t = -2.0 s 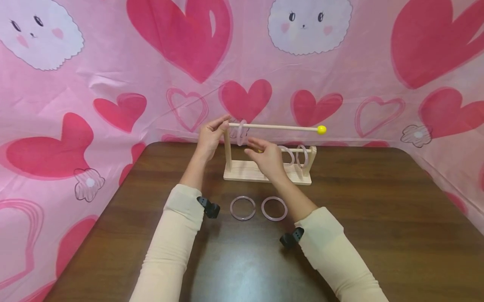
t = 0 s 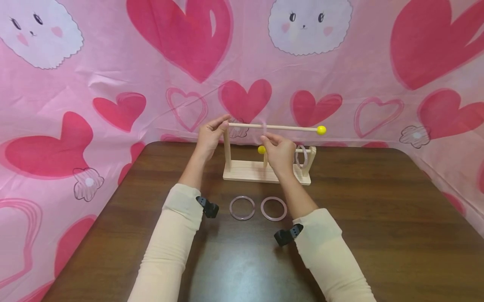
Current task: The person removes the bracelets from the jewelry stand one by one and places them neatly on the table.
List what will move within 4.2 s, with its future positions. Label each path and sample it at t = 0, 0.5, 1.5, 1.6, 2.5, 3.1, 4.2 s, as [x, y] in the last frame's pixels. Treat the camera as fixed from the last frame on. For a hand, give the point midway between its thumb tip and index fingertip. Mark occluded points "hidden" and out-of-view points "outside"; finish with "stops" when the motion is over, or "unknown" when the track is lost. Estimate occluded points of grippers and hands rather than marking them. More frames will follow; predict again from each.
translucent pink bangle: [264, 132] [273, 132] [304, 128] [306, 128] [316, 129] [325, 129] [337, 140]
right hand: [263, 134] [276, 136] [308, 132] [310, 132] [321, 131] [330, 132] [342, 142]

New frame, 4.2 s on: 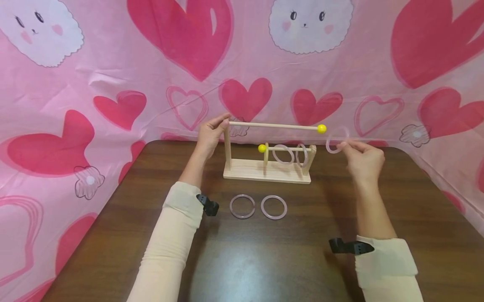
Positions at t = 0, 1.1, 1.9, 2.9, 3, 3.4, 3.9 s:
translucent pink bangle: [337, 139] [318, 163] [312, 184] [306, 204] [305, 205] stops
right hand: [343, 141] [327, 166] [325, 184] [319, 203] [319, 203] [318, 204] [318, 209]

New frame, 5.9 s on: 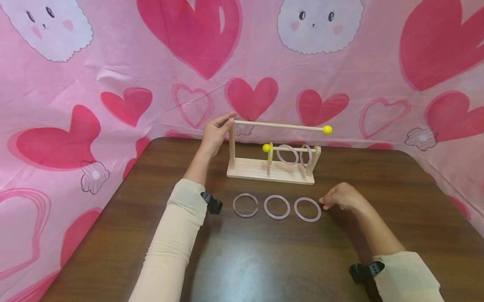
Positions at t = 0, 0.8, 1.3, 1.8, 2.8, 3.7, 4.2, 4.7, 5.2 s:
right hand: [323, 204] [305, 165] [287, 157] [275, 156] stops

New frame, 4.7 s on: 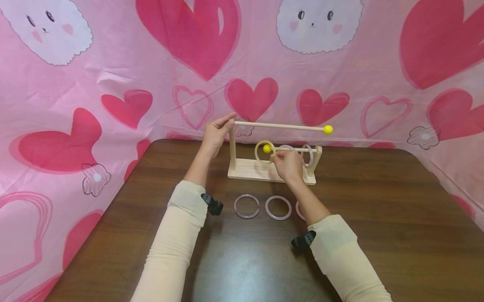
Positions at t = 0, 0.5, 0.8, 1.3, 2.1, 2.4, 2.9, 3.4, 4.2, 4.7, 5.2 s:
yellow bangle: [265, 153] [265, 156] [269, 158] [277, 163] [294, 165] [302, 171] [312, 176] [319, 180] [329, 197] [334, 203] [336, 207]
right hand: [272, 157] [274, 158] [278, 161] [286, 165] [306, 169] [315, 173] [325, 178] [332, 183] [342, 200] [347, 207] [351, 211]

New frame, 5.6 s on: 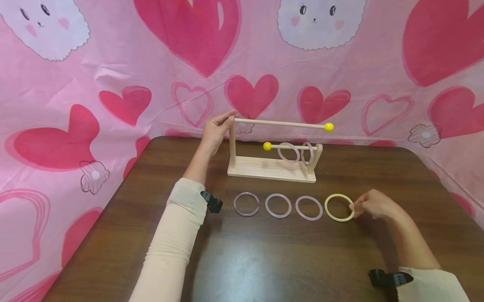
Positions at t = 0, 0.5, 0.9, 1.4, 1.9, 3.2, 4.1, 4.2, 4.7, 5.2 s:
right hand: [354, 213] [356, 216] [356, 217] [357, 217] [357, 218] [342, 202] [313, 165] [310, 163] [301, 156] [298, 156]

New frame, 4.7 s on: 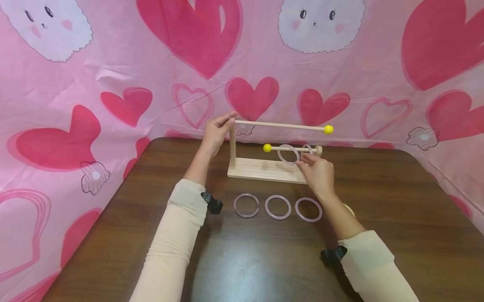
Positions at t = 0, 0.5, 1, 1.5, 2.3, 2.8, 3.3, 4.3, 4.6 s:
pale pink bangle: [288, 154] [288, 155] [286, 154] [283, 154] [280, 152] [277, 152] [274, 152] [272, 152] [275, 155]
right hand: [301, 158] [298, 158] [294, 158] [292, 157] [288, 155] [286, 154] [283, 153] [284, 153] [288, 154]

